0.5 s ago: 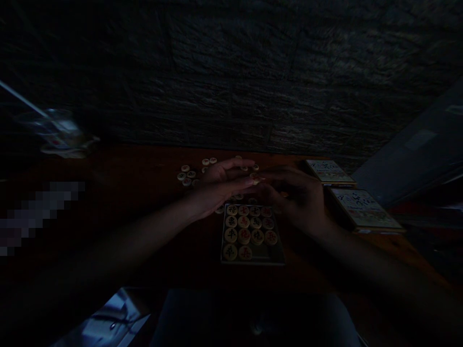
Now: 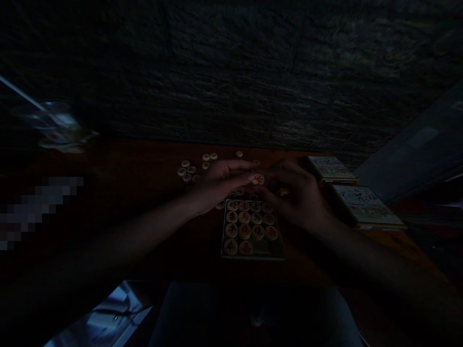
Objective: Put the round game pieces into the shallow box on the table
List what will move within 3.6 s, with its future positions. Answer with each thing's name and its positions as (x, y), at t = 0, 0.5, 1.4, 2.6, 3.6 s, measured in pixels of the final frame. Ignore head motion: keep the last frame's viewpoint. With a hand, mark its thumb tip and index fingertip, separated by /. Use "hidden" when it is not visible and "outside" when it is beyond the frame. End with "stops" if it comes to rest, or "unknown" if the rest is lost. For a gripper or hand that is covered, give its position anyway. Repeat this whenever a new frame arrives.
round wooden chess piece with red character: (258, 179) (257, 186) hidden (246, 248) (246, 248)
left hand: (260, 177)/(262, 166) (261, 183)/(258, 170) (248, 171)/(251, 176) (224, 157)/(229, 158) (231, 173)/(234, 173)
right hand: (260, 188)/(255, 176) (259, 195)/(251, 185) (256, 254)/(244, 246) (284, 158)/(280, 163) (278, 169)/(271, 171)

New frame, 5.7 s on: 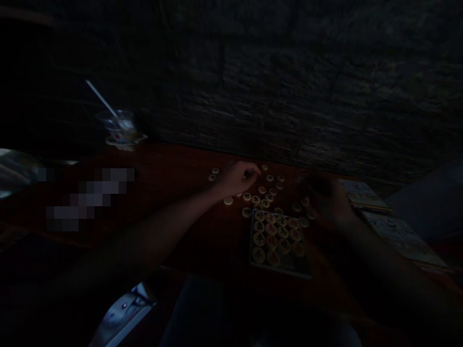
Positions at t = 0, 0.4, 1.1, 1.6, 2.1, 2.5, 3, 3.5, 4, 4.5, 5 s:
round wooden chess piece with black character: hidden (291, 174) (286, 180) (281, 188) (282, 191) (281, 187) (282, 188) (281, 190) (282, 190) (282, 186) (279, 188)
left hand: (255, 178)/(262, 179) (261, 150)/(266, 149) (288, 181)/(289, 181) (284, 186)/(286, 183) (285, 198)/(288, 186) (285, 192)/(284, 182) (284, 190)/(284, 184) (282, 187)/(287, 188) (284, 198)/(288, 184) (281, 186)/(282, 180) (282, 188)/(280, 183)
right hand: (297, 182)/(296, 185) (287, 172)/(291, 174) (289, 181)/(284, 178) (285, 184)/(280, 185) (280, 189)/(282, 189) (284, 186)/(279, 185) (282, 187)/(280, 186) (283, 188)/(281, 185) (279, 189)/(277, 188) (281, 193)/(279, 182) (285, 190)/(279, 185)

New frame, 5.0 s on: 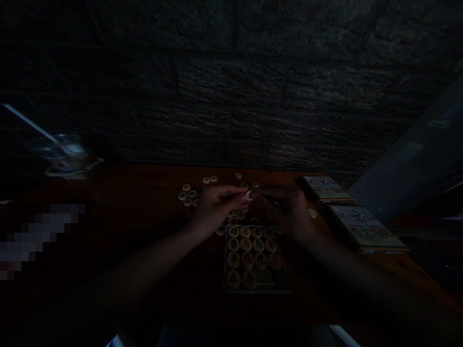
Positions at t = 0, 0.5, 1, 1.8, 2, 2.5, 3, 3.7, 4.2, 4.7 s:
left hand: (250, 195)/(250, 189) (253, 194)/(255, 196) (255, 200)/(257, 199) (255, 201)/(257, 202) (254, 198)/(254, 205) (254, 198)/(255, 205) (255, 197)/(255, 204) (255, 202)/(257, 199) (254, 199)/(256, 204) (255, 199)/(256, 204)
right hand: (254, 197)/(248, 192) (253, 204)/(250, 193) (251, 209)/(248, 194) stops

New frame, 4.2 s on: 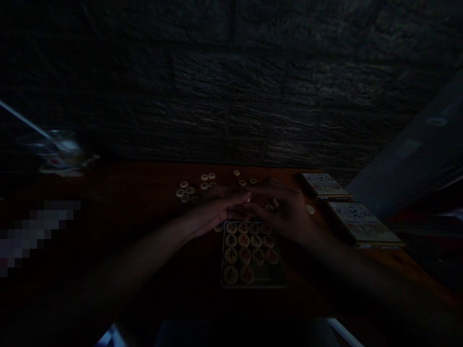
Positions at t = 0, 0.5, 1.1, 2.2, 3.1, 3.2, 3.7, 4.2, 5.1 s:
left hand: (251, 195)/(253, 201) (252, 196)/(254, 201) (252, 199)/(254, 201) (250, 195)/(250, 183) (251, 200)/(252, 188) (252, 203)/(254, 190) (250, 194)/(252, 183) (251, 198)/(255, 186) (250, 190)/(253, 191)
right hand: (247, 207)/(241, 191) (249, 207)/(242, 192) (247, 208)/(239, 193) (250, 195)/(247, 184) (246, 199)/(247, 195) (246, 198)/(248, 197) (249, 194)/(247, 189) (247, 196)/(247, 194) (247, 203)/(248, 196)

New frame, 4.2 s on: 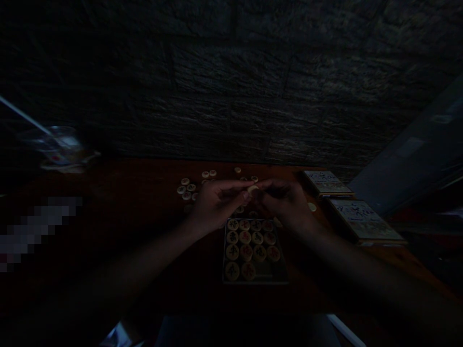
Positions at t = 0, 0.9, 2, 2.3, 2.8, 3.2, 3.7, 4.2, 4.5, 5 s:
round wooden chess piece with black character: (253, 191) (254, 191) (246, 190) (248, 198) (270, 227) hidden hidden hidden hidden (263, 272)
left hand: (253, 195)/(257, 183) (252, 188)/(255, 188) (250, 190)/(250, 177) (251, 199)/(250, 173) (249, 185)/(252, 181) (248, 184)/(251, 191) (246, 182)/(248, 189) (242, 181)/(246, 185) (240, 178)/(245, 183) (230, 170)/(235, 171)
right hand: (249, 193)/(248, 192) (248, 200)/(250, 193) (252, 201)/(244, 191) (251, 208)/(241, 195) (274, 237)/(265, 226) (275, 277)/(265, 271) (281, 280)/(267, 270) (292, 295)/(264, 282) (297, 291)/(266, 283) (279, 209)/(271, 211)

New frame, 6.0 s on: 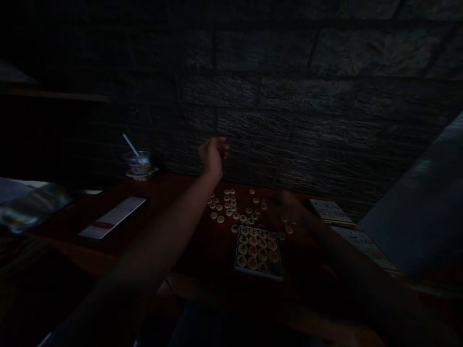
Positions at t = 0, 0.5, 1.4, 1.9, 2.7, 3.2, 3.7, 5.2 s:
left hand: (218, 135)/(227, 141) (256, 197)/(256, 195) (250, 203)/(251, 196) (251, 204)/(250, 200) (251, 204)/(249, 200) (252, 204)/(251, 198) (253, 208)/(253, 200) (251, 204)/(250, 198)
right hand: (264, 201)/(267, 207) (248, 198)/(250, 201) (249, 199)/(247, 198) (247, 202)/(247, 202) (247, 202)/(247, 202) (248, 201)/(249, 200) (248, 201)/(251, 201) (248, 201)/(247, 200)

